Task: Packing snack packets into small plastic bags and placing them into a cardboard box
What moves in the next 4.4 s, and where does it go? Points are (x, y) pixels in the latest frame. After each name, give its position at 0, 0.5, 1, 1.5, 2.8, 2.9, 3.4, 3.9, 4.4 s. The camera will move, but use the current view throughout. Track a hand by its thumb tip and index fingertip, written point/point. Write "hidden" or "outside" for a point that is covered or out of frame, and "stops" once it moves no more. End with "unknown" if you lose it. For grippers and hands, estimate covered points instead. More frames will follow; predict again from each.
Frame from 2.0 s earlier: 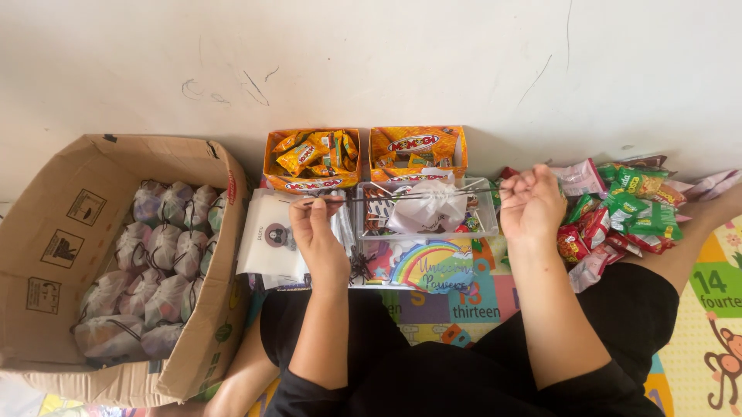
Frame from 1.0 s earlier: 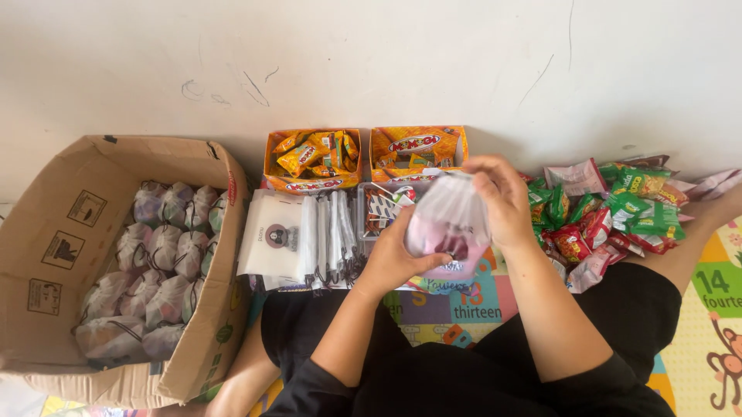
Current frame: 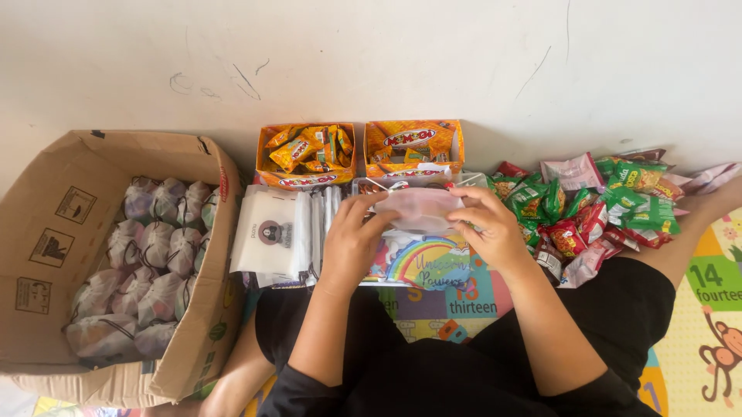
filled frosted drawstring pouch with bear print: (422, 208) (423, 213) (421, 215) (423, 215) (430, 215) (424, 219) (402, 220) (395, 221) (390, 219)
left hand: (384, 218)/(395, 218) (388, 219)/(384, 228) (392, 224)/(395, 214) (407, 227)/(406, 232) (425, 242)/(366, 198) (437, 249)/(394, 203) (427, 239)/(389, 211) (417, 239)/(383, 214) (415, 236)/(374, 206)
right hand: (450, 219)/(447, 217) (458, 222)/(465, 223) (458, 218)/(457, 211) (437, 239)/(441, 209) (440, 250)/(461, 181) (432, 258)/(448, 195) (437, 247)/(445, 207) (454, 238)/(455, 232) (441, 231)/(443, 215)

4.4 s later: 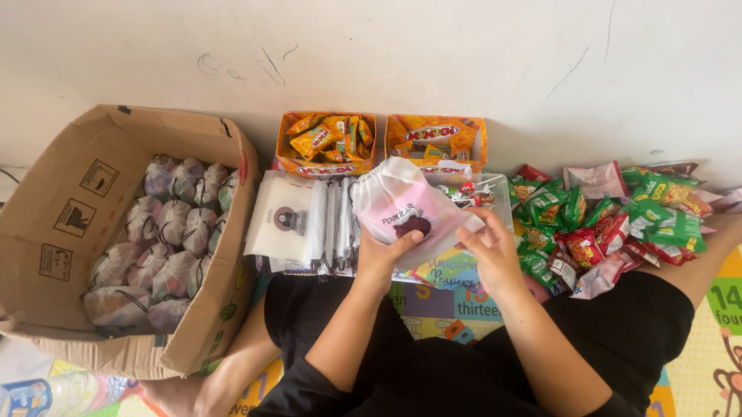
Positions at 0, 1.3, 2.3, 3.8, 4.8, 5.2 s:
filled frosted drawstring pouch with bear print: (406, 213) (335, 207) (63, 275) (201, 258) (242, 174) (234, 173)
left hand: (431, 232)/(390, 199) (342, 209)/(316, 201) (79, 279)/(49, 272) (182, 224)/(173, 213) (256, 207)/(211, 164) (232, 187)/(220, 159)
right hand: (457, 229)/(461, 213) (448, 233)/(454, 227) (433, 250)/(433, 251) (429, 250)/(428, 249) (426, 253)/(425, 254) (427, 255)/(426, 256)

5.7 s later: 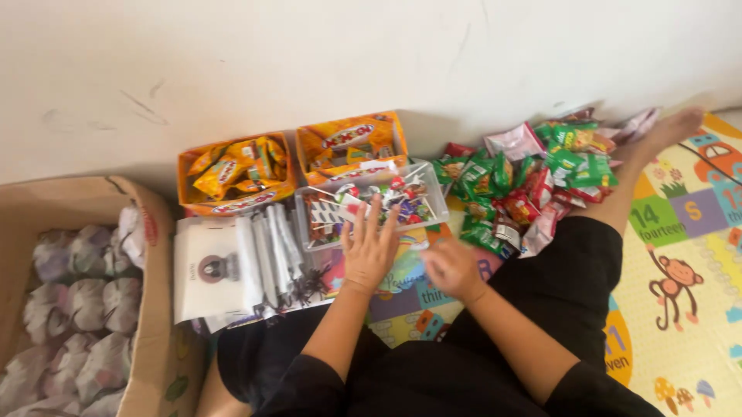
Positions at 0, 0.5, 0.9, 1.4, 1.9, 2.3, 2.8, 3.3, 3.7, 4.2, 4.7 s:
pink Sponge snack packet: (515, 142) (510, 141) (501, 142) (414, 225) (409, 237) (399, 268) (402, 174) (387, 176) stops
left hand: (397, 231)/(399, 208) (397, 232)/(393, 210) (400, 233)/(394, 213) (381, 224)/(389, 232) (378, 233)/(373, 242) (386, 263)/(379, 274) (393, 237)/(377, 205) (408, 230)/(398, 199) stops
right hand: (425, 255)/(424, 255) (538, 139)/(545, 120) (517, 151)/(519, 149) (470, 239)/(464, 238) (448, 220)/(443, 237) (402, 291)/(396, 241) (399, 186)/(408, 172) (474, 186)/(484, 173) (430, 231)/(432, 210) (424, 226)/(420, 210) (432, 208)/(427, 196)

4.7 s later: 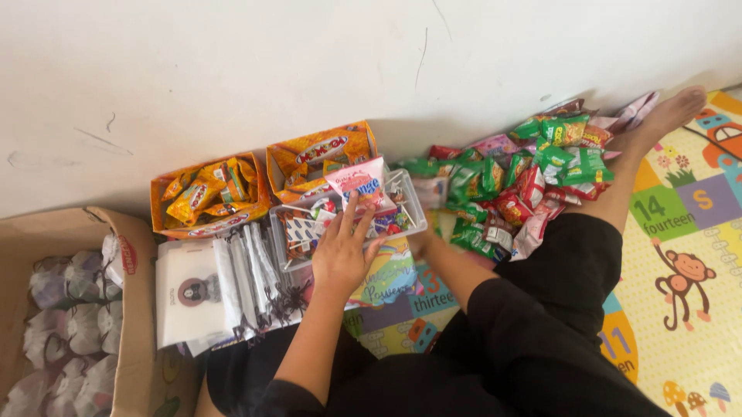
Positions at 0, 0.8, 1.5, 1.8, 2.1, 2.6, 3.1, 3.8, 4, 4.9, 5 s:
brown snack packet with panda face: (430, 191) (473, 171) (370, 237) (366, 206) (356, 209) (358, 218) (359, 221) (359, 223) (360, 223) (352, 222) (352, 222)
small orange Momogi snack packet: (192, 200) (192, 200) (192, 200) (192, 200) (192, 200) (192, 200) (192, 200) (192, 200) (188, 199) (353, 234) (351, 237)
left hand: (382, 240)/(373, 206) (382, 238)/(369, 205) (376, 252)/(346, 221) (365, 247)/(342, 221) (373, 248)/(359, 215) (381, 259)/(361, 215) (355, 262)/(344, 236) (168, 200)/(163, 218) (178, 209)/(174, 215) (254, 279)/(249, 271) (215, 284)/(208, 280)
right hand: (418, 210)/(413, 198) (470, 176)/(483, 157) (374, 245)/(384, 198) (374, 215)/(379, 180) (365, 212)/(360, 176) (373, 221)/(364, 191) (359, 249)/(355, 221) (357, 249)/(353, 224) (358, 250)/(354, 223) (369, 231)/(364, 222) (367, 234)/(362, 229)

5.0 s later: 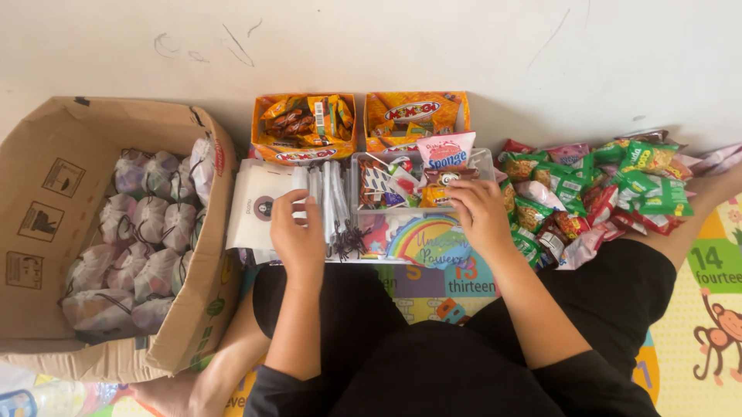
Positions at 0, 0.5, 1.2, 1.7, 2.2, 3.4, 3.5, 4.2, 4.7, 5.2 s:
pink Sponge snack packet: (446, 155) (446, 155) (446, 155) (446, 155) (446, 155) (479, 149) (507, 147) (402, 185) (419, 186) (428, 201)
small orange Momogi snack packet: (439, 195) (436, 199) (459, 201) (459, 201) (459, 201) (459, 201) (459, 201) (459, 201) hidden hidden
frosted drawstring bag with bear print: (263, 207) (262, 207) (267, 208) (391, 214) (364, 194) (378, 187) (379, 184) (380, 184) (438, 194) (441, 208)
left hand: (308, 201)/(303, 196) (297, 214)/(283, 207) (305, 219)/(301, 219) (396, 248)/(371, 186) (415, 213)/(396, 204) (399, 190)/(407, 155) (407, 195)/(410, 149) (435, 217)/(462, 180) (461, 223)/(464, 214) (373, 166)/(371, 162)
right hand: (450, 198)/(446, 193) (440, 209)/(444, 199) (443, 217)/(441, 201) (417, 198)/(419, 193) (412, 213)/(423, 213) (483, 160)/(501, 153) (517, 159)/(551, 155) (442, 217)/(434, 214) (460, 210)/(449, 209) (480, 225)/(472, 223)

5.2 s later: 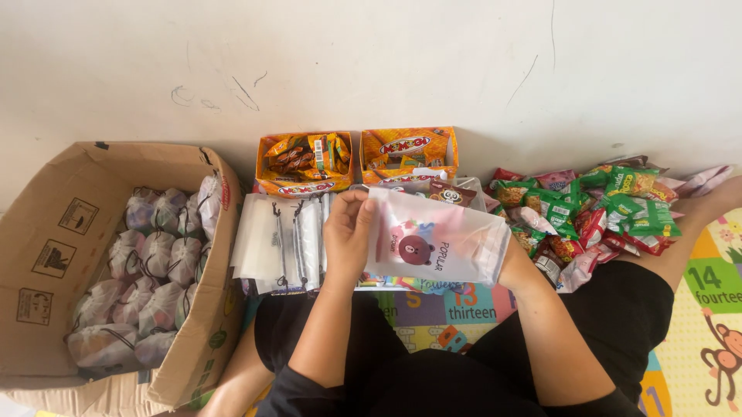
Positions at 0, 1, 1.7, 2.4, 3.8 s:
pink Sponge snack packet: (423, 232) (427, 231) (415, 227) (350, 202) (370, 209)
brown snack packet with panda face: (451, 195) (451, 195) (451, 195) (454, 204) (495, 191)
frosted drawstring bag with bear print: (434, 239) (441, 237) (430, 234) (373, 196) (391, 213)
left hand: (367, 201)/(366, 197) (379, 225)/(377, 222) (416, 269)/(401, 237) (377, 221)/(360, 218) (393, 239)/(379, 235)
right hand: (474, 254)/(466, 252) (489, 271)/(482, 265) (464, 234)/(458, 226) (451, 215)/(458, 198) (515, 202)/(519, 193)

